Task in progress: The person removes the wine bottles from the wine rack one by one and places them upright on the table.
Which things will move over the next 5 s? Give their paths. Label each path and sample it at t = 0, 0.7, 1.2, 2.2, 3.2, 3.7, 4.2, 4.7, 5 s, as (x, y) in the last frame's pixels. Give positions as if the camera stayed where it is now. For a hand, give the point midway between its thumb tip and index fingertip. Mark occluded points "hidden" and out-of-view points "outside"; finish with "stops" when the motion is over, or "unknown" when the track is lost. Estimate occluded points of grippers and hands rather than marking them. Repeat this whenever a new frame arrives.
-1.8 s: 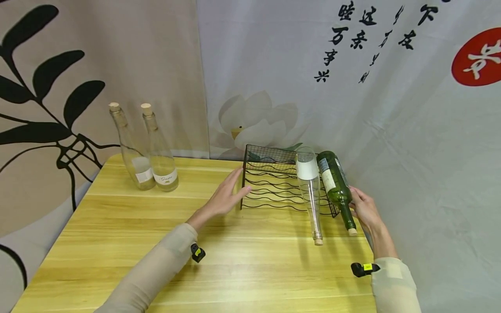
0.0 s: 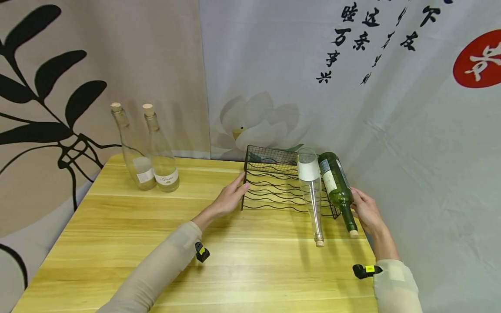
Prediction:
right hand: (345, 187) (352, 182) (345, 180) (324, 200) (313, 220) (310, 225) (306, 226) stops

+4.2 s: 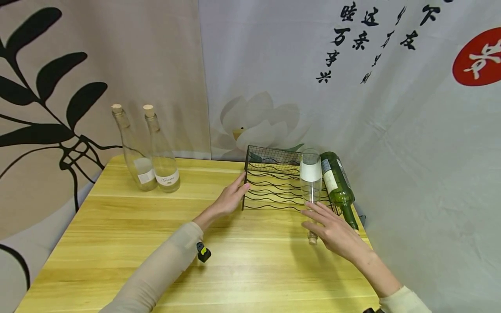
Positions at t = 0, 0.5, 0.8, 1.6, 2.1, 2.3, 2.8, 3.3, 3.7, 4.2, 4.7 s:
clear glass bottle with cork and white label: (312, 190) (310, 189) (309, 190) (308, 188) (310, 178) (310, 173) (309, 168) (310, 164) (311, 163) (314, 160) (316, 156)
right hand: (307, 225) (304, 223) (304, 224) (302, 218) (308, 199) (312, 192) (308, 179) (307, 167) (311, 160) (316, 151) (321, 143)

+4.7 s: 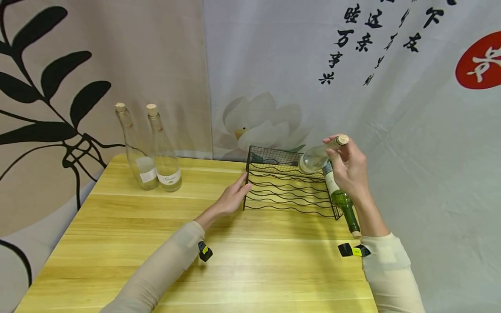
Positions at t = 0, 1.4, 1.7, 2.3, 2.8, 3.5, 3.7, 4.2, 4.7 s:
clear glass bottle with cork and white label: (318, 157) (315, 164) (307, 174) (282, 203) (270, 214) (261, 221) (260, 222) stops
right hand: (323, 144) (334, 140) (326, 146) (290, 176) (273, 188) (262, 196) (260, 197) stops

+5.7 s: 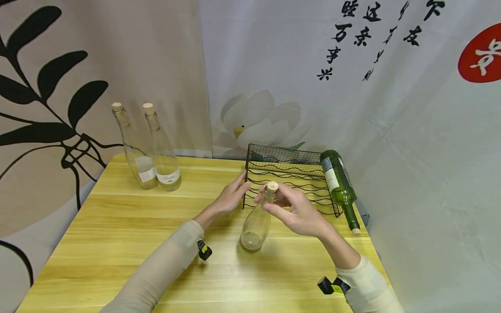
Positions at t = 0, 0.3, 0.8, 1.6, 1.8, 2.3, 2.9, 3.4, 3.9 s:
right hand: (257, 201) (256, 200) (257, 192) (284, 182) (296, 178) (334, 165) (359, 167) (357, 179) (351, 184)

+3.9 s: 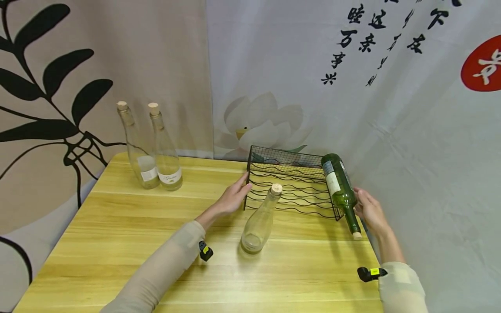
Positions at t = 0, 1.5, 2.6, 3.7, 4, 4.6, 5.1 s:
left hand: (244, 176) (243, 169) (259, 190) (274, 202) stops

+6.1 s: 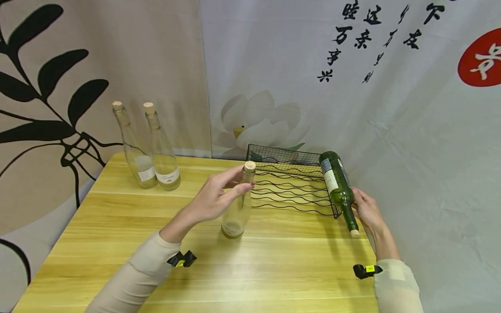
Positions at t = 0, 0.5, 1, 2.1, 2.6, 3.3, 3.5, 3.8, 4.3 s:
clear glass bottle with cork and white label: (238, 208) (227, 198) (215, 186) (196, 164) (191, 160) stops
left hand: (248, 179) (233, 168) (218, 154) (197, 129) (192, 126) (189, 125) (189, 126) (187, 125) (185, 120)

